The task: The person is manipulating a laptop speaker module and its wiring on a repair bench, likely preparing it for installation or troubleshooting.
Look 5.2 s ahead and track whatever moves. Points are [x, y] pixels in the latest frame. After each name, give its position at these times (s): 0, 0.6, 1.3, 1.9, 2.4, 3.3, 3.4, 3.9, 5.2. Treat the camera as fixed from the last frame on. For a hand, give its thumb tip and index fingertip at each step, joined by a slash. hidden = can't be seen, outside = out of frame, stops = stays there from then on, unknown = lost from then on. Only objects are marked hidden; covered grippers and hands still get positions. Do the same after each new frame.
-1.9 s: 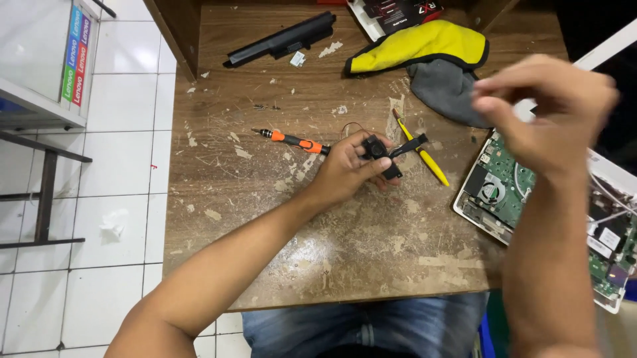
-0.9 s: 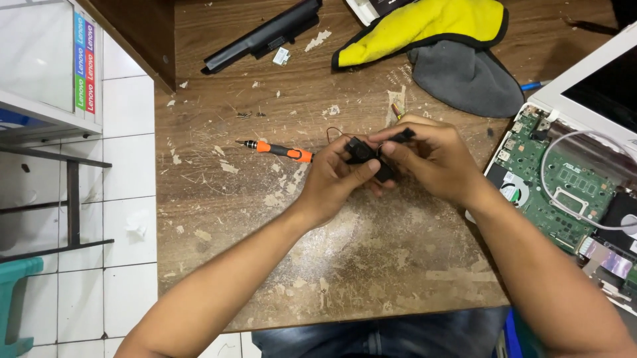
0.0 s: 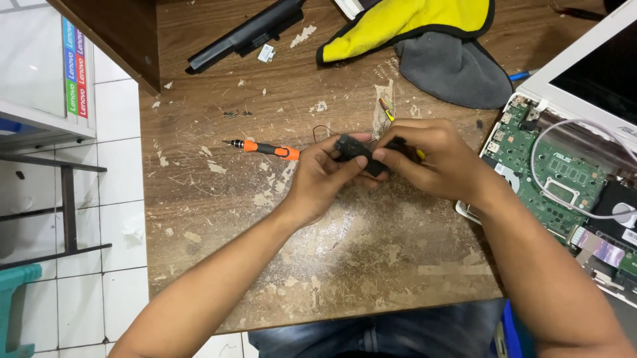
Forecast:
black laptop speaker module: [359, 155] [357, 151] [364, 161] [359, 167] stops
left hand: [365, 159]/[371, 136] [363, 157]/[369, 135] [367, 174]/[372, 144] [368, 177]/[378, 173] [372, 179]/[377, 184] [377, 175]/[378, 186] [377, 175]/[379, 184] [377, 173]/[380, 182] [374, 172]/[381, 175]
right hand: [370, 149]/[368, 157] [374, 151]/[377, 162] [377, 141]/[376, 147] [381, 142]/[375, 149] [375, 141]/[374, 145] [371, 146]/[367, 148] [371, 145]/[368, 146] stops

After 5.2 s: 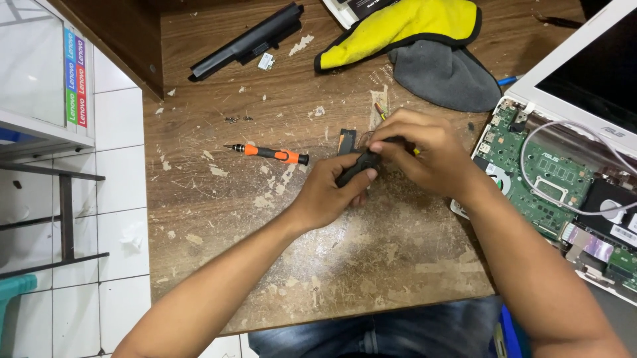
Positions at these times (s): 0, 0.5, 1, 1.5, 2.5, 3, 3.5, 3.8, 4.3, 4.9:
black laptop speaker module: [358, 168] [357, 169] [356, 171] [357, 148] [359, 157] [362, 158] [363, 159] [366, 165] [370, 170] [363, 165]
small flat black hand tool: [394, 141] [396, 139] [390, 144] [392, 141] [398, 150] [398, 145] [397, 146] [398, 145] [400, 143] [407, 133]
left hand: [371, 172]/[377, 175] [371, 173]/[376, 180] [370, 180]/[377, 179] [362, 160]/[360, 160] [361, 155]/[365, 162] [361, 157]/[364, 159] [363, 160]/[363, 161] [374, 167]/[370, 167] [376, 175]/[374, 180] [371, 169]/[378, 166]
right hand: [370, 145]/[367, 144] [373, 141]/[369, 141] [370, 147]/[364, 145] [377, 151]/[379, 152] [367, 155]/[366, 155] [372, 156]/[366, 157] [369, 155]/[365, 154] [370, 145]/[368, 148] [371, 144]/[367, 144] [385, 128]/[384, 137]

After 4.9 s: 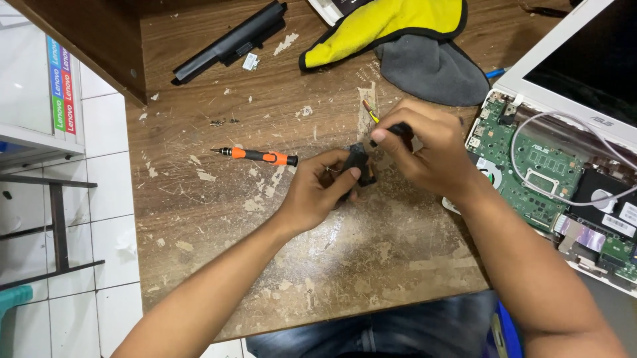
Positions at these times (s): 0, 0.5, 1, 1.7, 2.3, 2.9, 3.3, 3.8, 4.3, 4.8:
black laptop speaker module: [352, 165] [346, 169] [345, 170] [349, 169] [342, 159] [351, 162] [348, 165] [346, 168] [343, 166] [340, 169]
small flat black hand tool: [394, 132] [381, 151] [377, 153] [379, 143] [394, 126] [392, 139] [382, 148] [380, 154] [382, 152] [377, 158]
left hand: [360, 169]/[367, 166] [357, 170]/[369, 164] [356, 171]/[367, 167] [358, 175]/[369, 167] [352, 164]/[358, 151] [361, 171]/[352, 169] stops
right hand: [371, 128]/[371, 137] [353, 149]/[354, 152] [352, 151]/[353, 152] [357, 145]/[357, 148] [368, 129]/[365, 132] [366, 136]/[367, 144] [358, 145]/[360, 149] [353, 156]/[353, 157] [361, 157]/[359, 158] [352, 162]/[348, 163]

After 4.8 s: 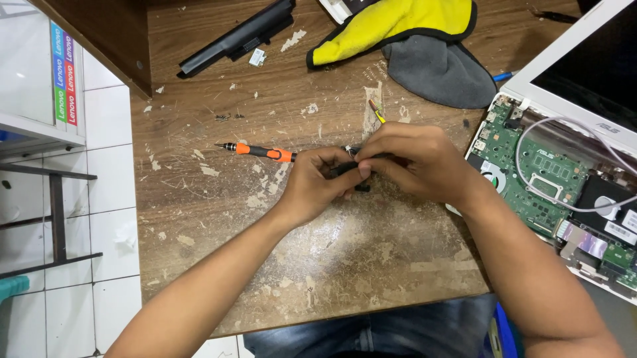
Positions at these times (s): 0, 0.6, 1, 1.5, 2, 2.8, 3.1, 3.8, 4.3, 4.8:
black laptop speaker module: [345, 168] [348, 166] [341, 164] [341, 161] [348, 162] [340, 154] [341, 153] [356, 172] stops
left hand: [367, 172]/[361, 171] [368, 171]/[365, 169] [358, 167]/[361, 166] [358, 161]/[362, 159] [352, 156]/[360, 157] [350, 154]/[355, 157] [356, 158]/[356, 153] [370, 174]/[367, 167] [369, 179]/[371, 173] [374, 179]/[370, 173]
right hand: [358, 161]/[354, 161] [361, 156]/[356, 157] [359, 158]/[356, 157] [363, 155]/[358, 155] [369, 164]/[370, 165] [367, 163]/[362, 164] [361, 161]/[361, 160] [368, 152]/[370, 152] [365, 165]/[368, 169] [363, 158]/[362, 159]

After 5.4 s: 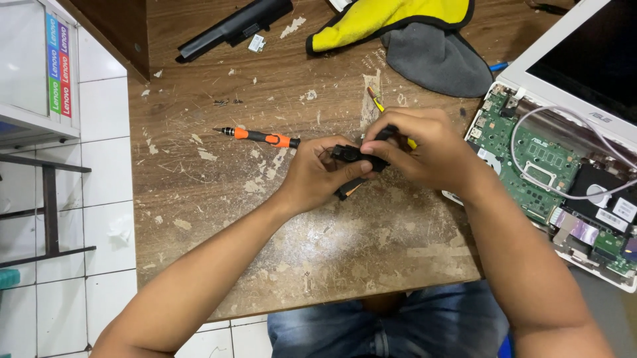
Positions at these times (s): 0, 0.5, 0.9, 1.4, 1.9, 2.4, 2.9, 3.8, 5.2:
small flat black hand tool: [385, 133] [383, 132] [383, 134] [382, 131] [391, 129] [387, 132] [413, 117] [387, 140] [385, 141]
left hand: [372, 165]/[369, 156] [366, 161]/[363, 152] [366, 160]/[362, 151] [366, 159]/[363, 148] [363, 155]/[361, 143] [367, 161]/[358, 149] [370, 166]/[361, 152] [374, 171]/[368, 154] [372, 169]/[368, 151]
right hand: [363, 141]/[365, 142] [361, 140]/[363, 140] [363, 136]/[363, 139] [364, 137]/[366, 141] [369, 135]/[372, 141] [363, 139]/[361, 141] [378, 123]/[379, 123] [361, 157]/[360, 162] [363, 150]/[362, 151]

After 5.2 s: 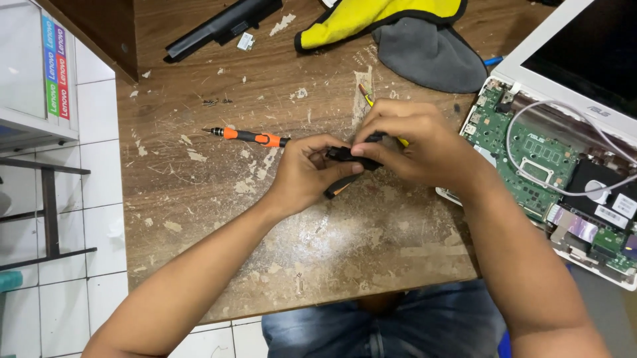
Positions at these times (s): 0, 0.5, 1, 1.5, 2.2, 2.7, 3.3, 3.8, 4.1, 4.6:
black laptop speaker module: [352, 157] [356, 159] [353, 159] [353, 158] [353, 153] [353, 158] [362, 167] [362, 174] stops
small flat black hand tool: [373, 138] [386, 125] [378, 137] [384, 134] [378, 124] [374, 125] [371, 126] [368, 135] stops
left hand: [363, 168]/[358, 149] [363, 170]/[358, 152] [359, 171]/[354, 153] [363, 171]/[359, 150] [358, 163]/[348, 146] [361, 168]/[350, 151] [365, 172]/[355, 155] [365, 177]/[353, 167] stops
right hand: [351, 148]/[350, 149] [358, 130]/[359, 132] [352, 150]/[356, 155] [356, 152]/[357, 157] [358, 141]/[358, 149] [350, 136]/[350, 148] [344, 145]/[342, 155] [346, 144]/[341, 147] [346, 147]/[341, 149] [350, 143]/[345, 146]

